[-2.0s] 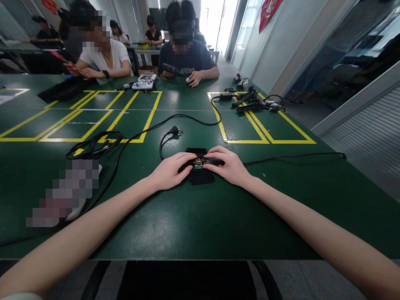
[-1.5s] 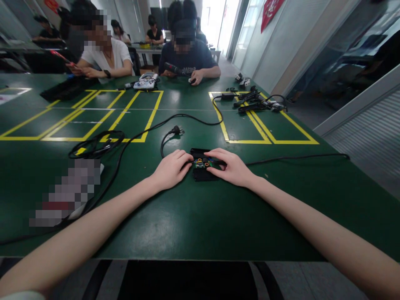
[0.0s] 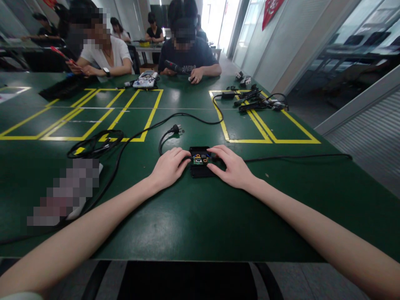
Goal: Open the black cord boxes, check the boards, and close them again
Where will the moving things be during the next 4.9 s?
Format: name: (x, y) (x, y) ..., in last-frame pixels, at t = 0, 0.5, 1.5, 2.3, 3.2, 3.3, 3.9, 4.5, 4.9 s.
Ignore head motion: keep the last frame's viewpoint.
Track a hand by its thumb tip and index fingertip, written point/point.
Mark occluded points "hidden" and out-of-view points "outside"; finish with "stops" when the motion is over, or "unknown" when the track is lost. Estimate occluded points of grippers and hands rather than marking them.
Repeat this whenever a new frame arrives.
black power cord with circuit board: (201, 159) (202, 165) stops
left hand: (189, 160)/(191, 158) (188, 166)/(189, 165) (189, 171)/(192, 170) (189, 168)/(191, 168) (189, 168)/(190, 169) (189, 168)/(190, 169) (197, 176)/(195, 159) stops
right hand: (209, 165)/(205, 153) (216, 162)/(215, 165) (216, 166)/(216, 170) (213, 166)/(214, 167) (213, 173)/(213, 171) (214, 172)/(213, 171) (212, 158)/(205, 157) (210, 160)/(209, 161) (210, 161)/(209, 161)

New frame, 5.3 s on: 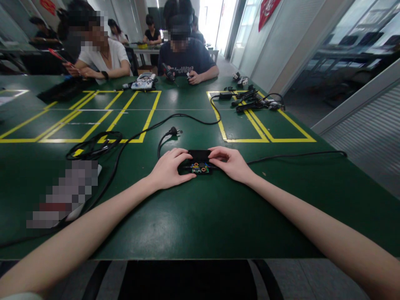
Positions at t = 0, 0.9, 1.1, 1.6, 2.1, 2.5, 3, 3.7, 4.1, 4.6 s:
black cord box lid: (199, 155) (200, 156) (200, 156) (200, 156) (200, 157) (200, 159) (201, 163) (200, 165) stops
left hand: (194, 176)/(193, 160) (193, 175)/(192, 161) (193, 175)/(192, 161) (193, 175)/(191, 162) (193, 175)/(186, 164) (193, 175)/(186, 166) (192, 175)/(187, 166) (193, 175)/(194, 165) stops
right hand: (209, 161)/(209, 160) (211, 160)/(212, 162) (211, 160)/(212, 162) (211, 160)/(212, 162) (210, 160)/(212, 159) (211, 161)/(213, 158) (213, 165)/(210, 161) (209, 173)/(208, 167) (207, 175)/(202, 166) (206, 175)/(200, 166)

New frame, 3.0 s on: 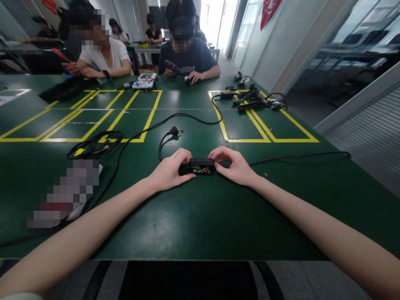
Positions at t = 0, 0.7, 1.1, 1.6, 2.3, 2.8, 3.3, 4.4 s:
left hand: (193, 175)/(188, 166) (194, 175)/(195, 165) (195, 173)/(196, 165) (194, 174)/(196, 165) (196, 175)/(197, 166) (199, 176)/(198, 166) (199, 177)/(199, 166) (198, 177)/(194, 164)
right hand: (214, 166)/(212, 162) (210, 173)/(209, 167) (208, 175)/(203, 166) (207, 176)/(201, 166) (203, 177)/(199, 168) (203, 177)/(199, 168) (202, 177)/(199, 167) (207, 175)/(199, 168)

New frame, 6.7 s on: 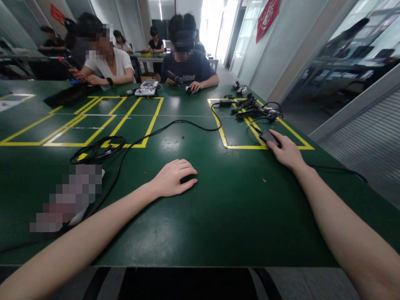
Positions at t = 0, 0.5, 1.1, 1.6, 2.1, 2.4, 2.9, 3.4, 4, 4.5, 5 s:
black power cord with circuit board: (269, 138) (276, 139) (308, 131) (297, 136) (287, 141) (282, 143) (287, 141) (255, 155) (204, 177) stops
black cord box lid: (270, 137) (277, 137) (308, 130) (300, 133) (293, 136) (289, 137) (294, 140) (266, 149) (202, 169) (201, 159) (201, 159)
black cord box base: (268, 142) (275, 141) (306, 135) (295, 140) (286, 144) (281, 146) (278, 143) (250, 160) (202, 189) stops
left hand: (197, 181)/(197, 177) (196, 180)/(196, 178) (196, 180)/(196, 179) (196, 180)/(196, 180) (196, 179)/(196, 179) (196, 179)/(196, 180) (196, 179)/(195, 180) (196, 179)/(195, 180) (197, 183)/(199, 175) (197, 185)/(201, 166) (192, 174)/(195, 173)
right hand: (266, 142)/(267, 132) (273, 140)/(277, 134) (303, 134)/(315, 124) unknown

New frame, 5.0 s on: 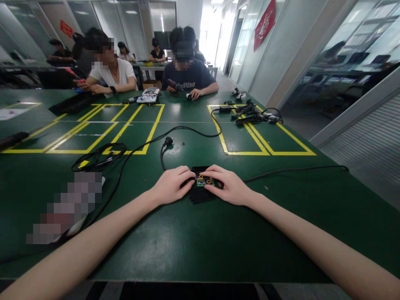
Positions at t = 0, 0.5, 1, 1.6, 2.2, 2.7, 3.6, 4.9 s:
black cord box base: (202, 196) (202, 190) (202, 193) (201, 188) (204, 189) (204, 189) (203, 182) (204, 185)
right hand: (205, 186)/(198, 177) (209, 187)/(203, 172) (209, 188)/(202, 174) (207, 182)/(200, 172) (218, 176)/(217, 178) (219, 186)/(220, 188) (214, 182)/(213, 179) (213, 172)/(206, 167)

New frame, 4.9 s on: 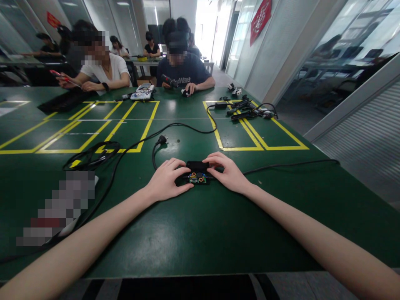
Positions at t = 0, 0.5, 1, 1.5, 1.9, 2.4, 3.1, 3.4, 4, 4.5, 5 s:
black cord box lid: (197, 167) (197, 166) (197, 167) (197, 167) (198, 169) (198, 175) (197, 177) (198, 179) stops
left hand: (191, 184)/(192, 173) (191, 184)/(192, 171) (191, 184)/(186, 173) (190, 184)/(186, 168) (190, 183)/(190, 165) (192, 184)/(192, 174) (192, 187)/(192, 175) (190, 186)/(193, 177) (193, 187)/(191, 183) (197, 189)/(193, 180) (197, 188)/(195, 179)
right hand: (208, 169)/(201, 163) (207, 167)/(201, 161) (206, 169)/(201, 163) (207, 170)/(202, 164) (206, 173)/(202, 168) (204, 185)/(198, 176) (204, 187)/(195, 174) (200, 189)/(193, 175) stops

